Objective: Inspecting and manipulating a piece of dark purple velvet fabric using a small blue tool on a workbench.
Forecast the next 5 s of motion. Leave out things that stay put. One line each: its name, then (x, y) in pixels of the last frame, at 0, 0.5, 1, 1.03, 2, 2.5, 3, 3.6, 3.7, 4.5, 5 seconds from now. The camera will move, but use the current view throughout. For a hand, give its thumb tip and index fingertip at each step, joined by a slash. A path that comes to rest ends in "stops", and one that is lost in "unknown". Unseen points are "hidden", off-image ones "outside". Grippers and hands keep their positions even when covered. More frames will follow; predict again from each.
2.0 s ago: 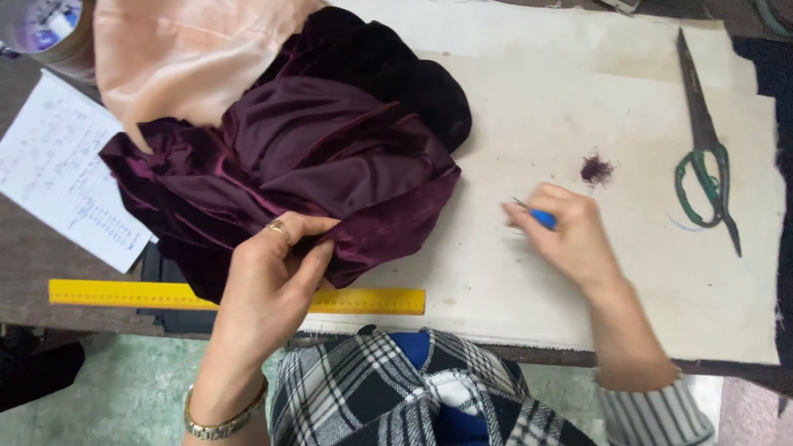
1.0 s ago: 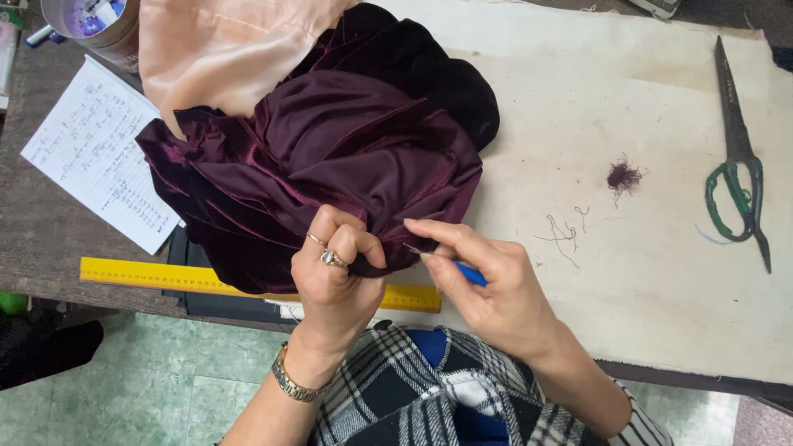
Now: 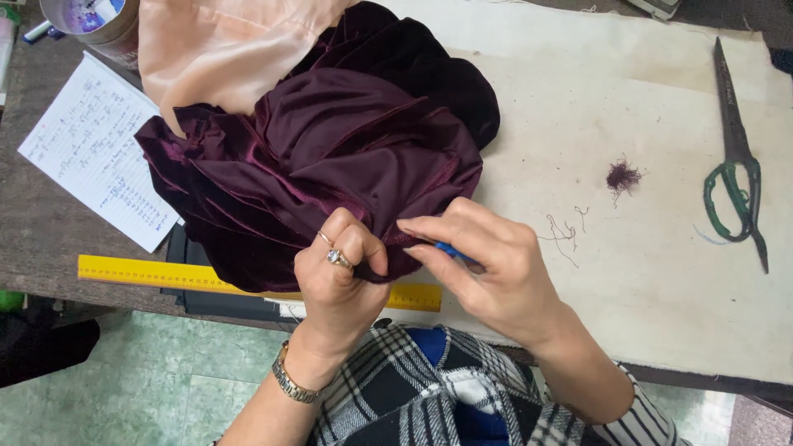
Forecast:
blue seam ripper: (449, 250) (463, 263) (503, 252) (518, 245) (461, 242) (474, 228) (573, 239) (579, 239) (539, 236) (488, 262) (481, 252)
left hand: (357, 246)/(370, 270) (359, 244)/(371, 268) (356, 245)/(371, 269) (354, 246)/(370, 269) (355, 243)/(370, 265) (370, 249)/(386, 252) (354, 226)/(342, 226) (355, 257)/(368, 243) (360, 256)/(377, 236) (388, 233)/(357, 263) (389, 237)/(367, 270)
right hand: (415, 246)/(406, 223) (423, 255)/(407, 226) (457, 225)/(435, 209) (471, 215)/(450, 199) (426, 249)/(413, 224) (440, 229)/(448, 232) (555, 229)/(556, 226) (553, 236)/(554, 233) (508, 225)/(494, 204) (447, 249)/(426, 218) (444, 241)/(430, 213)

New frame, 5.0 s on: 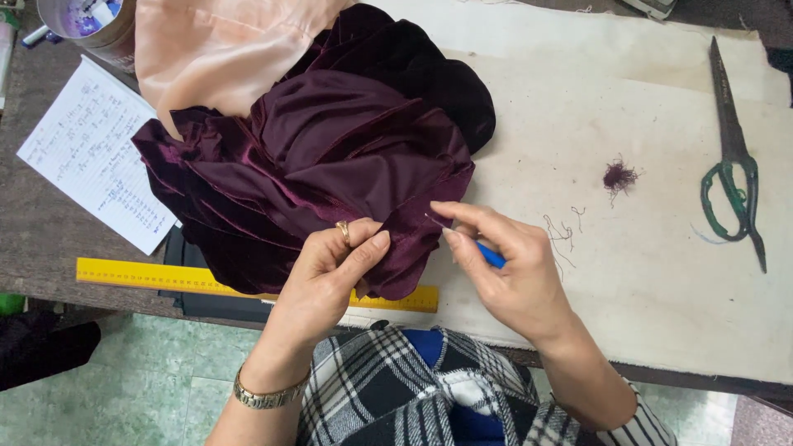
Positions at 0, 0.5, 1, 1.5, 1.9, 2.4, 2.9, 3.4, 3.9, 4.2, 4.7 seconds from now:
blue seam ripper: (481, 250) (468, 262) (468, 258) (481, 243) (477, 238) (523, 202) (587, 292) (526, 220) (483, 224) (513, 219) (461, 266)
left hand: (389, 236)/(368, 269) (386, 234)/(382, 264) (383, 241)/(394, 258) (383, 243)/(405, 248) (395, 241)/(394, 257) (353, 237)/(364, 231) (349, 227)/(362, 219) (389, 255)/(373, 224) (373, 235)/(378, 233) (365, 230)/(386, 253) (375, 231)/(387, 263)
right hand: (444, 240)/(430, 212) (435, 252)/(424, 223) (437, 247)/(427, 219) (432, 244)/(433, 212) (434, 237)/(442, 235) (512, 210)/(509, 201) (579, 284)/(571, 261) (485, 218)/(474, 195) (459, 235)/(458, 227) (477, 214)/(462, 205) (430, 257)/(412, 223)

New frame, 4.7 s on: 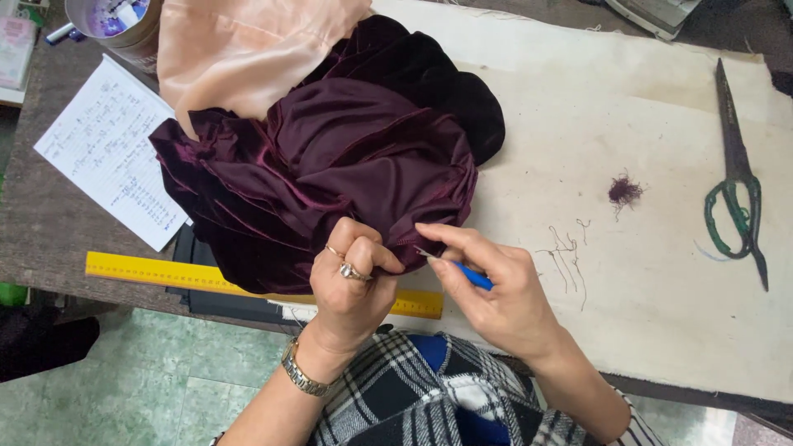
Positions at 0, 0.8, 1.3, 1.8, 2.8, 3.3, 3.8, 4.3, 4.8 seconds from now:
dark purple velvet garment: (332, 166) (335, 166) (336, 165) (335, 165) (335, 166) (330, 166) (305, 165) (338, 166) (331, 158)
blue seam ripper: (467, 273) (473, 273) (492, 263) (494, 269) (495, 282) (458, 191) (554, 175) (504, 214) (489, 206)
left hand: (383, 236)/(394, 267) (382, 238)/(393, 275) (380, 237)/(386, 273) (379, 237)/(380, 273) (374, 231)/(361, 250) (335, 244)/(317, 251) (101, 117)/(50, 107) (334, 180)/(329, 140) (374, 174)/(386, 165)
right hand: (436, 263)/(420, 229) (439, 257)/(418, 226) (456, 243)/(433, 219) (455, 249)/(435, 222) (441, 290)/(446, 296) (447, 205)/(413, 195) (484, 130)/(476, 87) (469, 217)/(468, 179) (459, 193)/(454, 192)

